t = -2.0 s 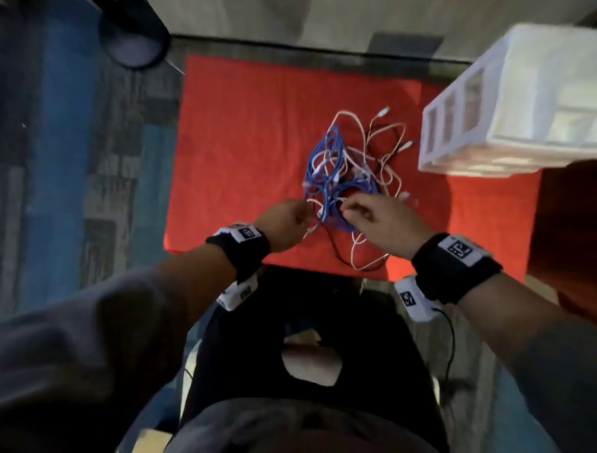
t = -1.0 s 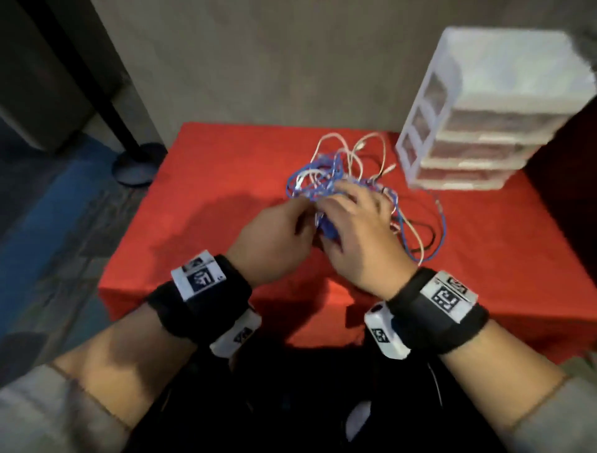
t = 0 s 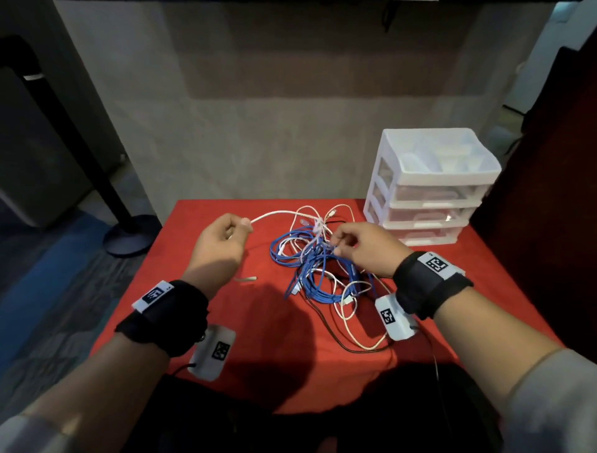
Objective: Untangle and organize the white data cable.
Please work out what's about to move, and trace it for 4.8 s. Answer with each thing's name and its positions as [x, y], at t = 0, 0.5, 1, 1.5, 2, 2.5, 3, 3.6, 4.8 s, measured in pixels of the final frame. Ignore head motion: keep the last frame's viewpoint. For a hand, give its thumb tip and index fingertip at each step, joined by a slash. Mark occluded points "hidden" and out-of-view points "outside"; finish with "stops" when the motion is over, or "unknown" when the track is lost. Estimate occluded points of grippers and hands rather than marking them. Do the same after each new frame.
thin white cable: [285, 213] [288, 214] [287, 192] [293, 201] [294, 160] [267, 162] [275, 218] [242, 208] [281, 188]
left hand: [245, 219]/[248, 233] [252, 238]/[255, 249] [284, 192]/[276, 201] [271, 219]/[268, 234] [263, 224]/[262, 236] [236, 192]/[214, 158] [288, 213]/[297, 217] [193, 203]/[188, 210] [278, 186]/[275, 206]
right hand: [335, 251]/[335, 248] [319, 221]/[316, 199] [294, 200]/[300, 204] [300, 219]/[300, 220] [345, 172]/[331, 169] [326, 190]/[313, 197] [291, 213]/[289, 223] [311, 209]/[321, 222] [313, 220]/[324, 226]

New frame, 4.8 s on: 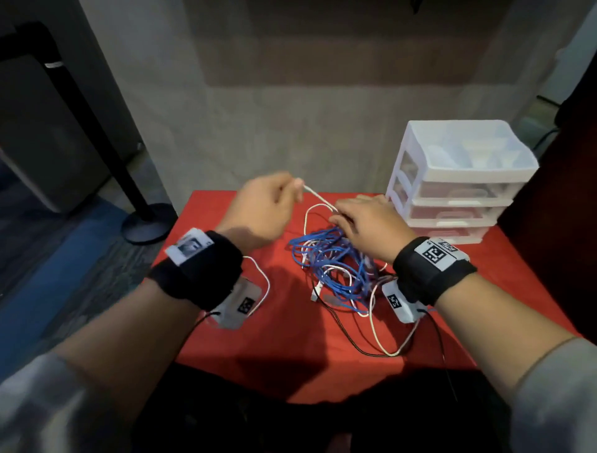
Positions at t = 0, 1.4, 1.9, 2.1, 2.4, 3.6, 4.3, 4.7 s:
thin white cable: [308, 190] [236, 247] [245, 239] stops
white USB cable: [359, 294] [359, 294] [359, 294] [324, 285] [323, 269] [292, 188] [297, 229] [301, 153]
blue ethernet cable bundle: [336, 263] [336, 263] [336, 263] [353, 257] [361, 259] [354, 266] stops
left hand: [297, 182]/[294, 203] [226, 237]/[221, 230] [313, 293]/[308, 289] [322, 296]/[317, 292] [310, 267]/[313, 271] [240, 146]/[253, 162] [294, 179]/[294, 211] [280, 119]/[277, 161]
right hand: [332, 218]/[343, 224] [363, 260]/[361, 262] [351, 259]/[352, 258] [323, 283]/[308, 268] [325, 279]/[311, 266] [332, 219]/[340, 232] [325, 219]/[328, 231] [342, 235]/[349, 247]

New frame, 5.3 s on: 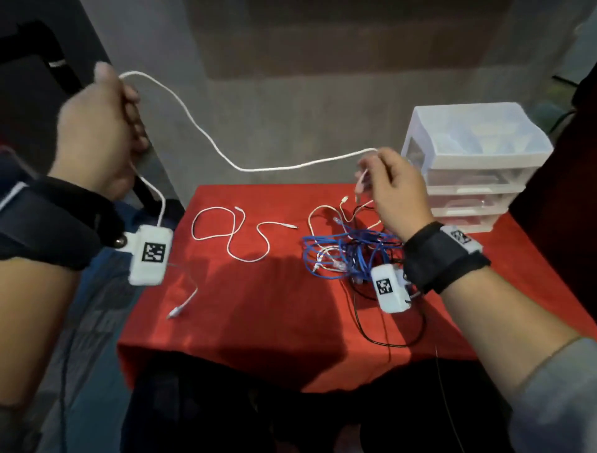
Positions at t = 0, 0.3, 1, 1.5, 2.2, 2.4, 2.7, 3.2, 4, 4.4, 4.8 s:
white USB cable: [201, 131] [262, 217] [224, 160] [268, 268] [268, 268] [268, 268] [268, 268] [268, 268] [268, 268] [268, 268] [281, 240]
flat white cable: [325, 248] [325, 248] [325, 248] [325, 248] [317, 137] [318, 128] [305, 172] [252, 198] [197, 199] [246, 248] [266, 243]
blue ethernet cable bundle: [353, 254] [353, 254] [353, 254] [353, 254] [400, 246] [396, 245] stops
left hand: [104, 64]/[135, 98] [254, 148]/[264, 173] [229, 146]/[239, 148] [281, 193]/[272, 182] [290, 88]/[300, 98] [298, 95]/[308, 103] [303, 110]/[316, 121] [158, 99]/[177, 106] [147, 104]/[164, 109] [242, 250]/[238, 226] [269, 258]/[275, 233]
right hand: [365, 161]/[357, 176] [326, 173]/[320, 189] [352, 220]/[351, 229] [388, 224]/[384, 230] [375, 278]/[363, 261] [363, 266]/[358, 253] [343, 219]/[349, 199] [359, 243]/[347, 247] [285, 198]/[281, 197] [298, 280]/[295, 272] [324, 307]/[319, 299]

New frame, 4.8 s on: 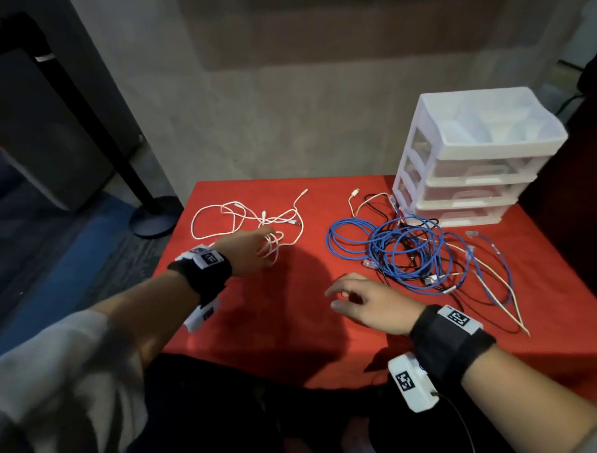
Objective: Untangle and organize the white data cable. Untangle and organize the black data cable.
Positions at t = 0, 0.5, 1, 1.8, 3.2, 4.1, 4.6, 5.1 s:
white USB cable: [285, 238] [262, 212] [272, 211] [272, 211] hidden hidden hidden hidden
flat white cable: [269, 243] [240, 203] [236, 215] [236, 215] hidden hidden hidden hidden
cream USB cable: [457, 250] [457, 250] [457, 250] [391, 205] [372, 152] [318, 229] [261, 184] [252, 236]
left hand: [272, 257]/[277, 230] [227, 196]/[241, 178] [268, 260]/[284, 248] [375, 209]/[376, 209] [386, 147]/[373, 150] [287, 186]/[300, 202] [254, 159]/[257, 172] [258, 226]/[251, 229]
right hand: [331, 307]/[325, 298] [335, 308]/[326, 299] [335, 311]/[326, 302] [378, 242]/[374, 248] [373, 146]/[366, 147] [332, 261]/[353, 266] [373, 214]/[389, 231] [432, 214]/[439, 229]

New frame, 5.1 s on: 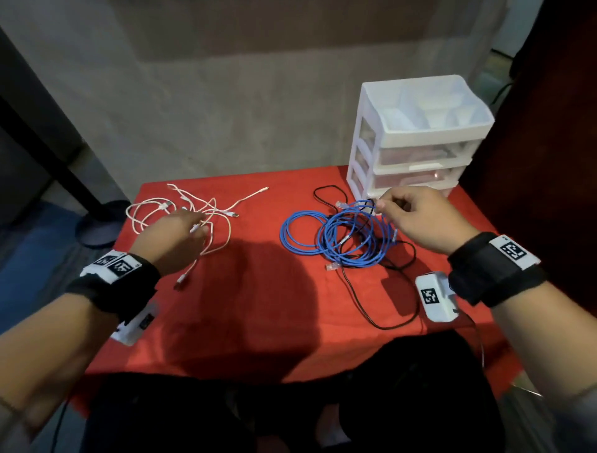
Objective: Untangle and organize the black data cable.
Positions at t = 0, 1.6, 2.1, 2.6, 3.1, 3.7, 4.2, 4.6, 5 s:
cream USB cable: [194, 238] [182, 243] stops
black data cable: [378, 290] [396, 132] [290, 187] [161, 186] [180, 257] stops
black data cable: [340, 215] [340, 215] [340, 215] [340, 215] [340, 215] [355, 257] [329, 282] [334, 278] [339, 291]
blue ethernet cable bundle: [347, 234] [328, 241] [328, 241] [328, 241] [328, 241] [323, 239] [316, 226] [311, 231] [312, 237]
left hand: [206, 226]/[201, 230] [273, 210]/[286, 221] [302, 267]/[325, 254] [125, 160]/[147, 166] [210, 227]/[211, 220] [373, 280]/[364, 263] [278, 266]/[289, 256] [330, 307]/[328, 279] [343, 308]/[337, 301]
right hand: [378, 202]/[385, 215] [522, 84]/[502, 106] [320, 114]/[308, 117] [351, 213]/[343, 221] [386, 278]/[384, 267] [383, 263]/[381, 267] [404, 201]/[403, 210] [358, 255]/[356, 224] [363, 259]/[359, 252]

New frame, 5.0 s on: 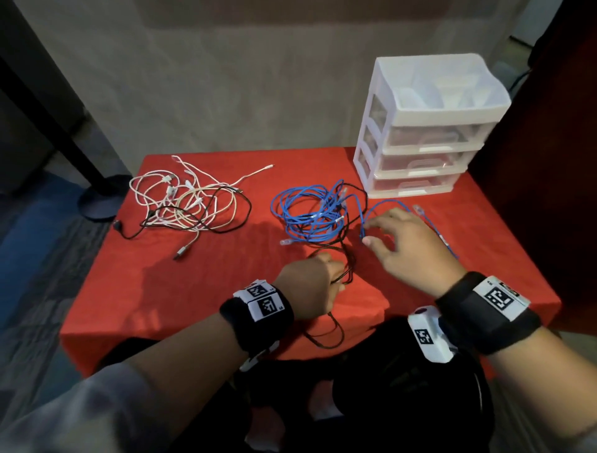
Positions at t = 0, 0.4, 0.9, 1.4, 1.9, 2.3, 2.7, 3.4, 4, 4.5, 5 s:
black data cable: [343, 262] [301, 164] [307, 158] [368, 188] [384, 192] [336, 177] [300, 179] [282, 176] [305, 161] [161, 86] [82, 55]
blue ethernet cable bundle: [317, 213] [312, 226] [309, 219] [309, 219] [309, 219] [309, 219] [327, 236] [324, 224] [319, 235] [327, 231] [326, 231]
left hand: [344, 285]/[338, 279] [276, 155]/[281, 168] [214, 167]/[227, 169] [377, 225]/[364, 200] [389, 236]/[382, 210] [336, 196]/[334, 199] [303, 188]/[302, 191] [288, 184]/[286, 189] [307, 172]/[309, 178] [146, 80]/[145, 80] [55, 21]/[60, 32]
right hand: [366, 238]/[363, 231] [342, 241]/[357, 252] [424, 123]/[410, 125] [358, 137]/[343, 145] [395, 140]/[381, 145] [381, 174]/[376, 165] [390, 305]/[390, 289] [397, 103]/[402, 108] [321, 236]/[321, 192] [391, 227]/[384, 212] [372, 215]/[375, 210]

